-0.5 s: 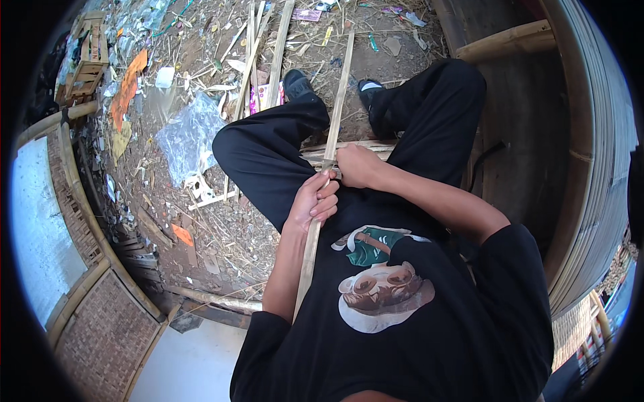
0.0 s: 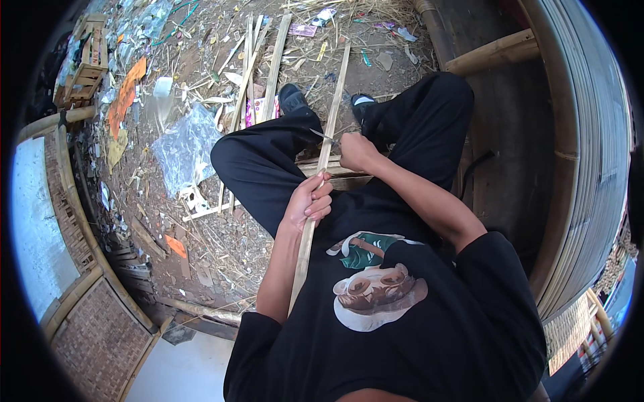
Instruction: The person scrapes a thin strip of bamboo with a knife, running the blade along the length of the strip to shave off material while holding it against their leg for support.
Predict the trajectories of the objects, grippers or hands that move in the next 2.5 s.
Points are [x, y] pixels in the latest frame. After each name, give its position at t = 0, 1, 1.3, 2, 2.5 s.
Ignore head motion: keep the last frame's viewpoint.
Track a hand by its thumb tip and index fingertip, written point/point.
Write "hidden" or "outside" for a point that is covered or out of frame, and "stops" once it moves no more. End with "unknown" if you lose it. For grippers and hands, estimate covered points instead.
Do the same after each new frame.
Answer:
long thin bamboo strip: [324, 159] [312, 143] [308, 130] [313, 122] [306, 130]
small metal knife: [328, 139] [329, 76] [336, 84] [310, 132] [300, 141]
left hand: [320, 172]/[327, 177] [309, 163]/[317, 171] [313, 150]/[322, 158] [329, 166]/[319, 158] [322, 175]/[313, 161]
right hand: [349, 158]/[351, 151] [343, 92]/[347, 88] [346, 91]/[350, 92] [332, 142]/[335, 134] [319, 140]/[323, 141]

